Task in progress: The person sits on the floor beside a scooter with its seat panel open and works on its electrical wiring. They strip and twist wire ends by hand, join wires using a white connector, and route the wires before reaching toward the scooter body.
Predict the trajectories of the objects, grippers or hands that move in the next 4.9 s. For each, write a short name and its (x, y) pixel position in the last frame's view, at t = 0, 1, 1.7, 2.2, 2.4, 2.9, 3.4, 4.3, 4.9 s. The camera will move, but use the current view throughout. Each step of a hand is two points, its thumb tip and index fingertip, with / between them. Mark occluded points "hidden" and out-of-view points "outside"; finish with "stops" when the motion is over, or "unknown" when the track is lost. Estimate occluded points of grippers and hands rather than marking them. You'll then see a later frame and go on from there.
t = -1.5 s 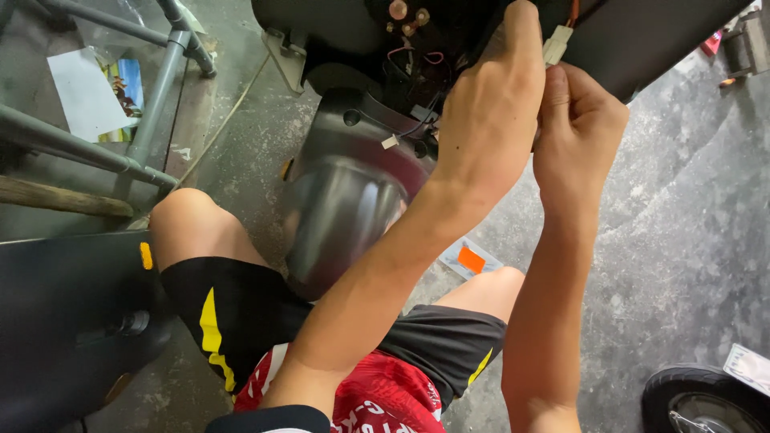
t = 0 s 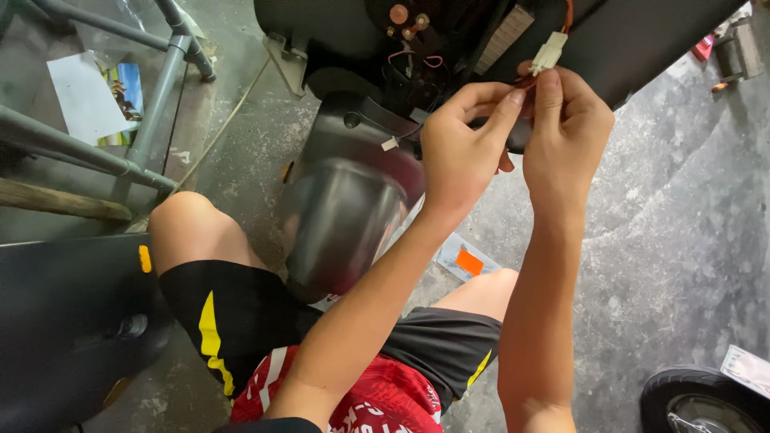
left hand: (518, 94)/(518, 94) (524, 86)/(530, 93) (521, 86)/(515, 81) (526, 89)/(520, 84) (528, 88)/(520, 84) (526, 84)/(519, 79) (526, 83)/(520, 78) (536, 98)/(506, 87) (527, 89)/(517, 80)

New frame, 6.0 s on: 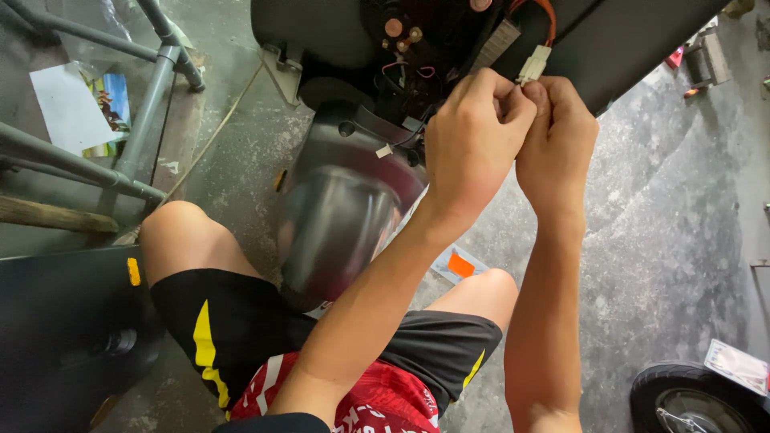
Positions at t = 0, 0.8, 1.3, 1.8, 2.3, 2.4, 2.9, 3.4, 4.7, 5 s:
white connector on orange wires: (534, 65) (530, 67) (529, 69) (534, 61) (535, 64) (536, 64) (543, 68) (556, 75) (589, 54) (586, 57)
red and black wire lead: hidden hidden (515, 93) (469, 107) (425, 121) (501, 93) (510, 99) hidden (533, 77) hidden
left hand: (522, 93)/(507, 100) (510, 95)/(505, 93) (518, 98)/(503, 103) (528, 91)/(510, 97) (510, 95)/(507, 86) (482, 108)/(481, 95) (519, 110)/(516, 93) (532, 100)/(523, 110) (533, 76)/(525, 86) (514, 88)/(512, 86)
right hand: (535, 82)/(525, 95) (533, 85)/(525, 93) (533, 87)/(523, 102) (538, 83)/(527, 98) (537, 85)/(524, 97) (539, 86)/(525, 98) (537, 90)/(524, 98) (549, 97)/(525, 116) (558, 75)/(547, 75) (550, 80)/(535, 83)

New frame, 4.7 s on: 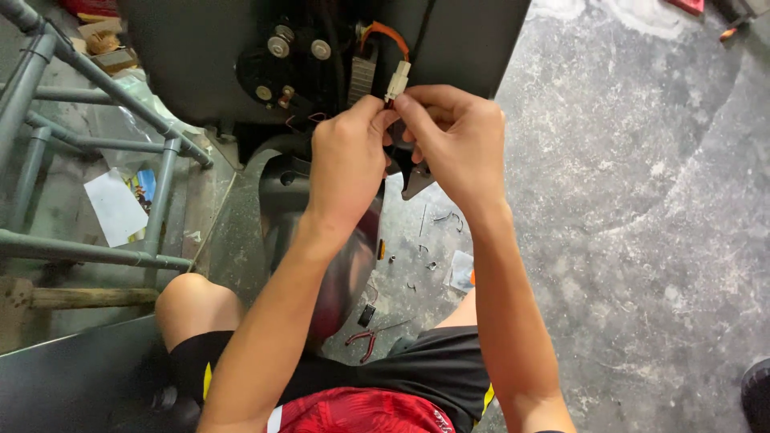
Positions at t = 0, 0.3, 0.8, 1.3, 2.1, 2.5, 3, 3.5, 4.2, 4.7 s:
white connector on orange wires: (398, 81) (400, 83) (403, 84) (409, 89) (416, 83) (410, 82) (401, 88) (388, 93) stops
red and black wire lead: (390, 106) hidden hidden hidden hidden hidden hidden hidden hidden (381, 129)
left hand: (387, 106)/(389, 114) (386, 118)/(385, 116) (392, 124)/(389, 106) (417, 180)/(417, 182) (317, 118)/(307, 115) (310, 145)/(308, 131) (309, 151)/(315, 132) (272, 150)/(270, 127) (364, 161)/(356, 137) (374, 135)/(363, 127)
right hand: (401, 99)/(401, 98) (399, 105)/(398, 108) (401, 106)/(402, 111) (406, 109)/(409, 119) (411, 103)/(414, 115) (408, 104)/(413, 115) (413, 107)/(411, 114) (487, 162)/(462, 165) (452, 244)/(439, 236) (444, 250)/(430, 245)

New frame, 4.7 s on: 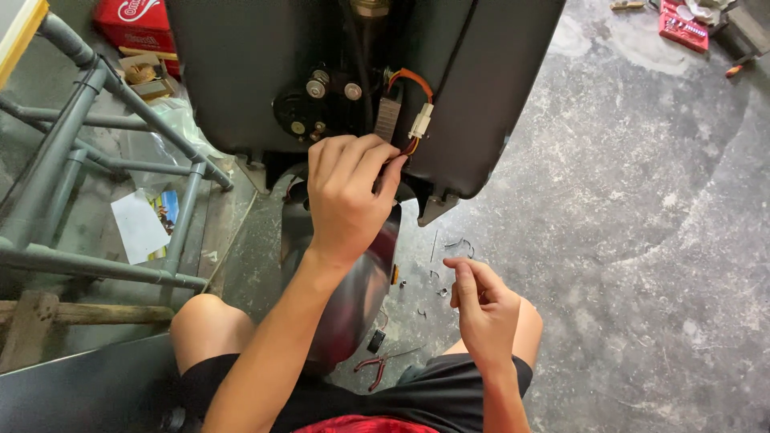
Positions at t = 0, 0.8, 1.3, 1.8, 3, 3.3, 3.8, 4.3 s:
white connector on orange wires: (421, 120) (421, 120) (421, 120) (402, 119) (400, 124) (398, 125) (398, 125) (408, 131)
red and black wire lead: (407, 150) (408, 144) (404, 142) (398, 141) (397, 144) (396, 144) (395, 146) (381, 171)
left hand: (400, 156)/(391, 149) (405, 153)/(394, 152) (401, 154)/(391, 150) (396, 148)/(388, 151) (397, 147)/(387, 153) (400, 148)/(391, 153) (395, 152)/(388, 147) (374, 181)/(361, 179)
right hand: (461, 267)/(448, 263) (454, 218)/(454, 211) (433, 128)/(423, 133) (418, 111)/(410, 147) (416, 113)/(408, 150) (414, 113)/(408, 152) (415, 116)/(408, 151) (419, 166)/(411, 165)

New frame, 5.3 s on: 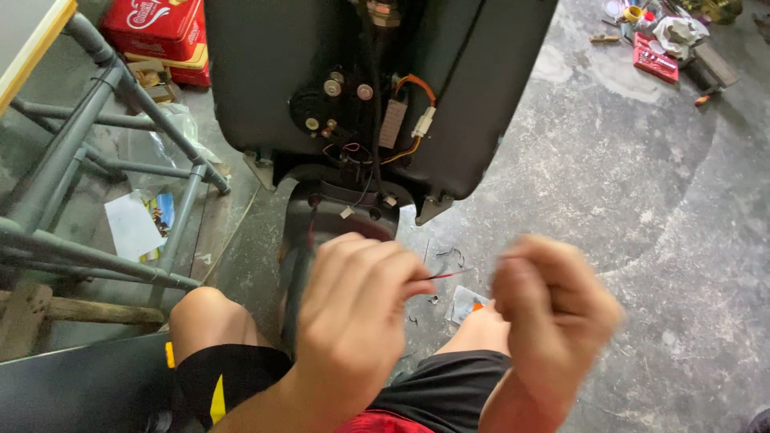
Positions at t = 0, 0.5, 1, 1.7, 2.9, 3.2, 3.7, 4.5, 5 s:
red and black wire lead: (436, 277) (471, 343) (406, 330) (290, 305) (430, 343) (472, 333) (467, 351) (447, 371) (374, 371)
left hand: (436, 279)/(420, 267) (463, 328)/(439, 319) (487, 366)/(461, 341) (274, 316)/(253, 325) (423, 359)/(431, 310) (479, 359)/(483, 346) (493, 376)/(496, 363) (482, 371)/(478, 357) (410, 317)/(418, 313)
right hand: (518, 262)/(513, 252) (495, 348)/(535, 314) (567, 326)/(580, 343) (371, 301)/(320, 264) (406, 356)/(399, 347) (430, 360)/(430, 362) (521, 364)/(548, 336) (510, 363)/(536, 357) (477, 250)/(473, 249)

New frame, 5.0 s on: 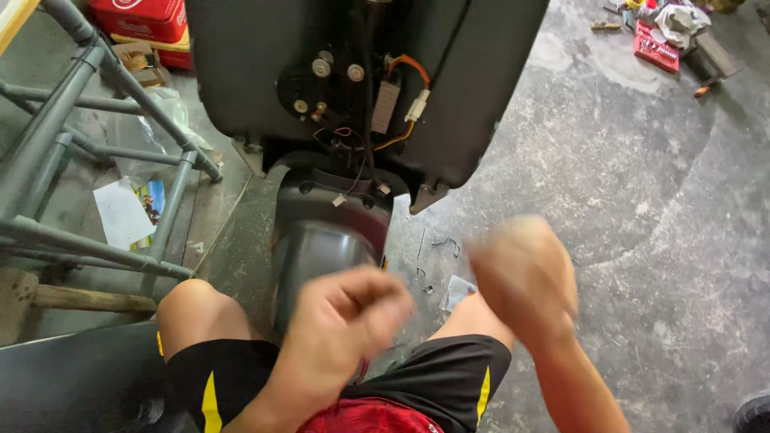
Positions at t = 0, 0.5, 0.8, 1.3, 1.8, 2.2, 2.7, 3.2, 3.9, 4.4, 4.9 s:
red and black wire lead: (362, 367) (367, 289) (372, 283) (373, 265) (386, 158) (388, 159) (391, 157) (390, 157) (400, 130) stops
left hand: (399, 311)/(407, 306) (378, 241)/(395, 232) (366, 225)/(397, 226) (394, 180)/(396, 178) (399, 143)/(395, 135) (404, 143)/(400, 136) (405, 140)/(400, 132) (403, 139)/(399, 132) (403, 135)/(400, 130) (407, 136)/(401, 135) (405, 132)/(401, 124)
right hand: (467, 240)/(463, 239) (411, 233)/(408, 217) (420, 220)/(416, 210) (446, 121)/(432, 125) (437, 95)/(428, 134) (434, 93)/(425, 130) (434, 95)/(424, 130) stops

